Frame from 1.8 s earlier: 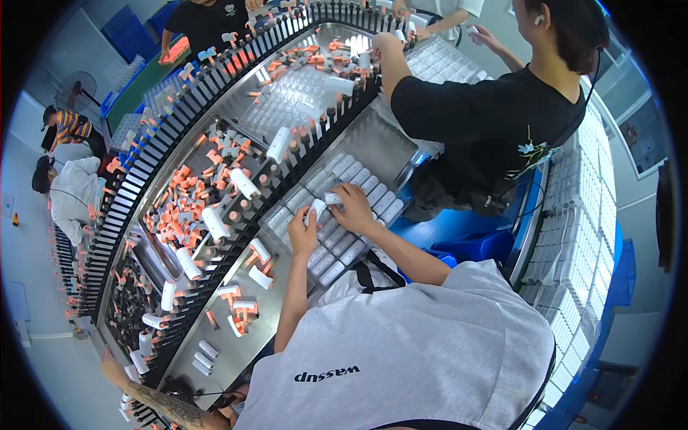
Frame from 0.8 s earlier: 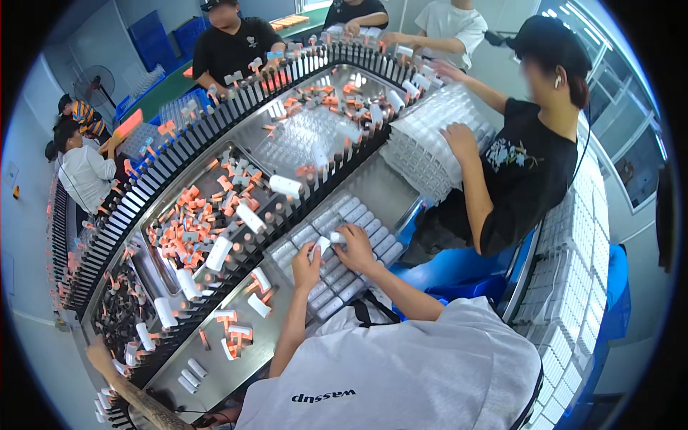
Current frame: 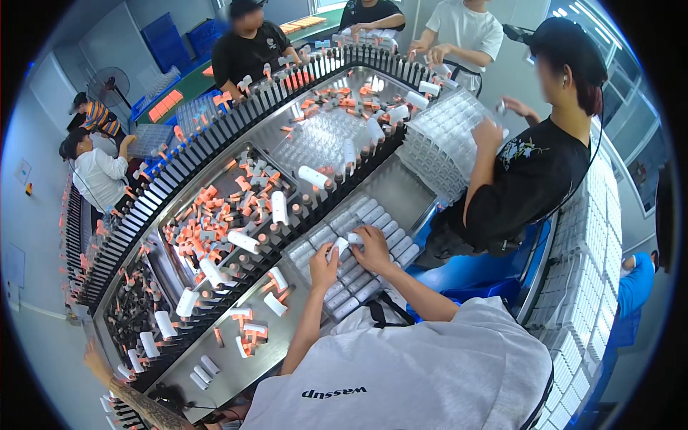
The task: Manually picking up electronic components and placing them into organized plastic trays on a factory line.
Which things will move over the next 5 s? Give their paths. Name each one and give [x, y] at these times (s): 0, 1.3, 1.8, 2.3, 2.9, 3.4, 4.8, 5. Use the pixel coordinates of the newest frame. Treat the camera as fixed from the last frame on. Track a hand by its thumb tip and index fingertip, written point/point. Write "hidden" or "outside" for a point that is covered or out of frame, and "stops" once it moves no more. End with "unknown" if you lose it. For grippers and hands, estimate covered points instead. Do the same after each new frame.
white oblong plastic component: [339, 248] [339, 248] [338, 242] [334, 237] [335, 236] [336, 230] stops
white oblong plastic component: [356, 239] [355, 238] [356, 233] [354, 231] [355, 233] [361, 227] [366, 216] [369, 219]
left hand: [336, 248]/[334, 244] [337, 246]/[334, 242] [337, 243]/[334, 240] [337, 242]/[328, 235] [338, 241]/[330, 232] [339, 235]/[331, 226] [340, 229]/[334, 220] [341, 231]/[335, 222]
right hand: [354, 245]/[354, 231] [354, 246]/[355, 230] [355, 242]/[355, 227] [355, 240]/[355, 224] [360, 246]/[355, 228] [364, 237]/[362, 223] [365, 224]/[367, 215] [367, 225]/[369, 216]

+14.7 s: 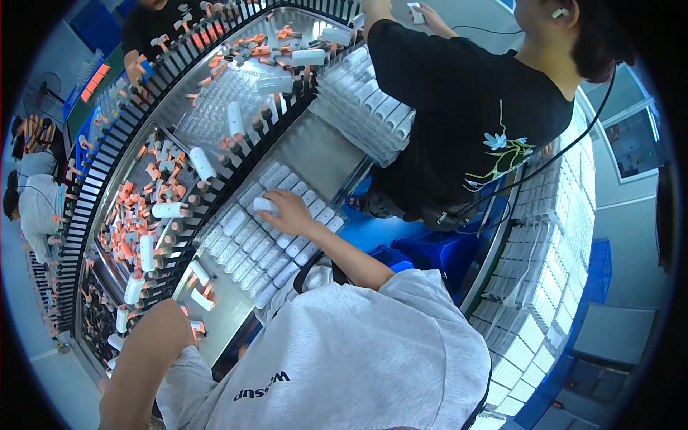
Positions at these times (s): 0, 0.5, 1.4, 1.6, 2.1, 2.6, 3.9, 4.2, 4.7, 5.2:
white oblong plastic component: hidden hidden [233, 226] [234, 225] [236, 223] [235, 216] [185, 175] [159, 208] stops
white oblong plastic component: [265, 205] [260, 204] [262, 202] [264, 201] [268, 202] [268, 201] [269, 201] [269, 201] [270, 200] [281, 177]
right hand: [261, 214]/[265, 199] [255, 211]/[259, 196] [259, 211]/[264, 197] [261, 210]/[266, 194] [263, 212]/[268, 196] [264, 210]/[268, 194] [264, 210]/[268, 195] [264, 210]/[269, 195] [265, 207]/[269, 195] [277, 181]/[280, 176]

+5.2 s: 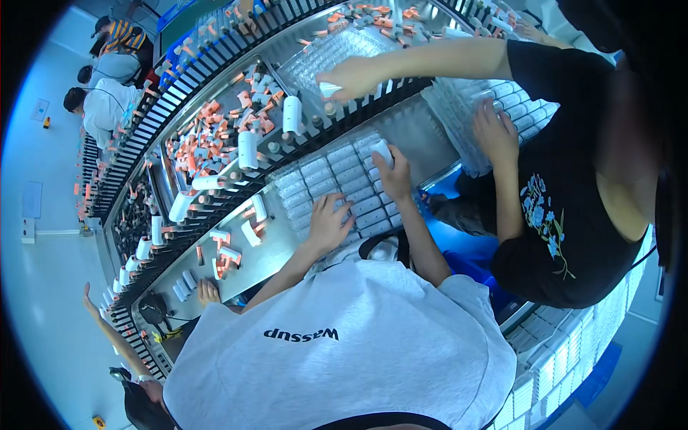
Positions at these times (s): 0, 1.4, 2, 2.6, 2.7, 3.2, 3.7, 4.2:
white oblong plastic component: [382, 153] [259, 104] [171, 221] [171, 221] [171, 221] [171, 221] [171, 221] hidden
white oblong plastic component: [340, 206] [230, 146] [148, 244] [148, 244] [148, 244] [148, 244] [148, 244] hidden
white oblong plastic component: hidden hidden hidden [313, 265] [296, 255] [188, 184] [159, 219] [155, 232]
white oblong plastic component: hidden hidden hidden [363, 232] [359, 222] [332, 217] [339, 209] [329, 216]
left hand: [353, 219]/[351, 207] [245, 154]/[235, 143] [273, 227]/[262, 218] [314, 270]/[309, 255] [298, 259]/[292, 243] [199, 186]/[195, 168] [164, 214]/[167, 208] [161, 229]/[156, 227]
right hand: [372, 155]/[375, 152] [302, 112]/[278, 116] [276, 198]/[256, 173] [359, 237]/[354, 224] [358, 227]/[354, 213] [331, 224]/[326, 213] [336, 214]/[332, 204] [325, 220]/[320, 210]

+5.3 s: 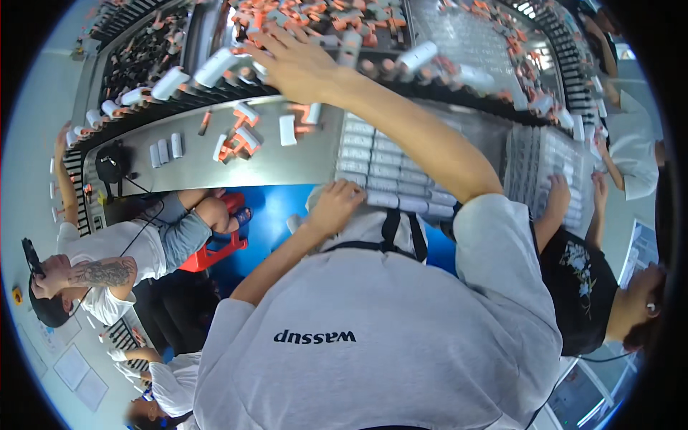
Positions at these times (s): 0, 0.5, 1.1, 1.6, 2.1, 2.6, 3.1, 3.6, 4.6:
white oblong plastic component: [261, 69] [199, 70] hidden hidden hidden hidden hidden hidden hidden
white oblong plastic component: hidden [389, 191] [165, 92] [133, 83] [419, 176] [432, 198] [378, 109] [390, 117] [391, 119]
white oblong plastic component: hidden [453, 134] [470, 127] [464, 139] [480, 176] [471, 142] [465, 140] [454, 142] [458, 148]
left hand: [354, 199]/[363, 189] [380, 201]/[382, 192] [179, 85]/[179, 84] [151, 76]/[139, 80] [412, 182]/[416, 173] [430, 203]/[433, 191] [381, 109]/[376, 100] [394, 121]/[395, 107] [397, 122]/[393, 108]
right hand: [269, 72]/[247, 45] [451, 132]/[454, 122] [465, 132]/[471, 123] [463, 144]/[470, 135] [470, 171]/[484, 167] [467, 145]/[472, 134] [459, 142]/[466, 134] [449, 145]/[459, 135] [453, 149]/[462, 141]

